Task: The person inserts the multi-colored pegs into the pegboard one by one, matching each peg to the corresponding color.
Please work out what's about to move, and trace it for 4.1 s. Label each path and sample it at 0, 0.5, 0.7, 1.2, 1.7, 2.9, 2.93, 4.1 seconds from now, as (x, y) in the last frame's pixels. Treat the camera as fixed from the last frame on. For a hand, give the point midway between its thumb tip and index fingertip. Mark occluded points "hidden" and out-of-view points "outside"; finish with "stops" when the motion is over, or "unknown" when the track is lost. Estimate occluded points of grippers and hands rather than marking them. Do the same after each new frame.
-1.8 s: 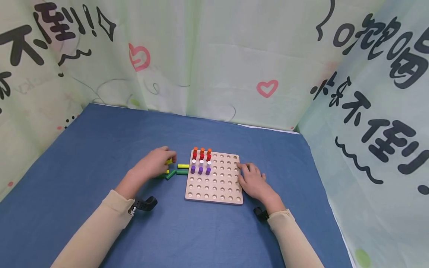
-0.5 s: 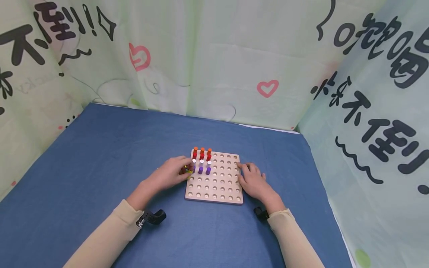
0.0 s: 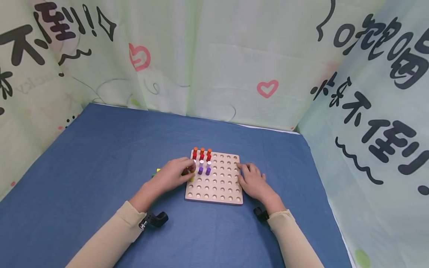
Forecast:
yellow peg: (184, 166) (184, 166) (184, 166) (184, 166) (184, 166) (186, 161) (187, 161) (197, 168)
left hand: (201, 173) (200, 179) (201, 177) (193, 162) (192, 164) (196, 163) (196, 163) (207, 169)

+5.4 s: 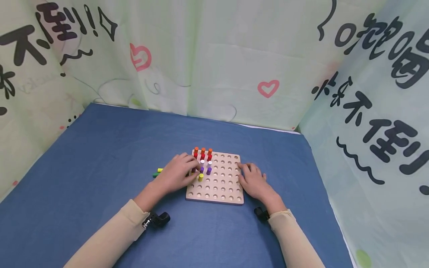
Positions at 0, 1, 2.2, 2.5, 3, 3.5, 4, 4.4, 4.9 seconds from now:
yellow peg: (161, 170) (168, 171) (190, 166) (200, 167) (208, 176) stops
left hand: (205, 172) (178, 169) (200, 169) (209, 168) (213, 172) (215, 174) (215, 178) (198, 173) (174, 174)

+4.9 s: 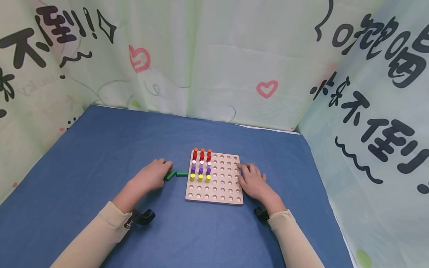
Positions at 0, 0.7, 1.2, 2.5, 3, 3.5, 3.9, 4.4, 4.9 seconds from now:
green peg: hidden (176, 184) (190, 182) stops
green peg: (171, 176) (171, 176) (171, 176) (171, 176) (171, 176) (171, 176) (171, 176) (172, 174) (181, 175)
left hand: (174, 175) (184, 184) (201, 183) (199, 183) (200, 183) (199, 185) (189, 172) (180, 172) (187, 175)

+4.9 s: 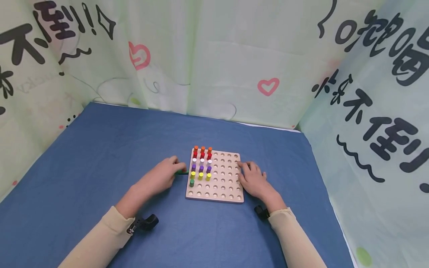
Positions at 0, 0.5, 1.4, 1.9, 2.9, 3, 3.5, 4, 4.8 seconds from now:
green peg: (182, 174) (192, 175) (200, 182) (200, 184) (200, 183) (200, 183) (200, 183) (200, 183) hidden
green peg: (182, 173) (182, 173) (182, 173) (182, 173) (182, 173) (182, 173) (186, 171) (190, 169) (207, 184)
left hand: (188, 173) (202, 177) (208, 179) (209, 181) (195, 166) (195, 167) (191, 172) (200, 170) (214, 179)

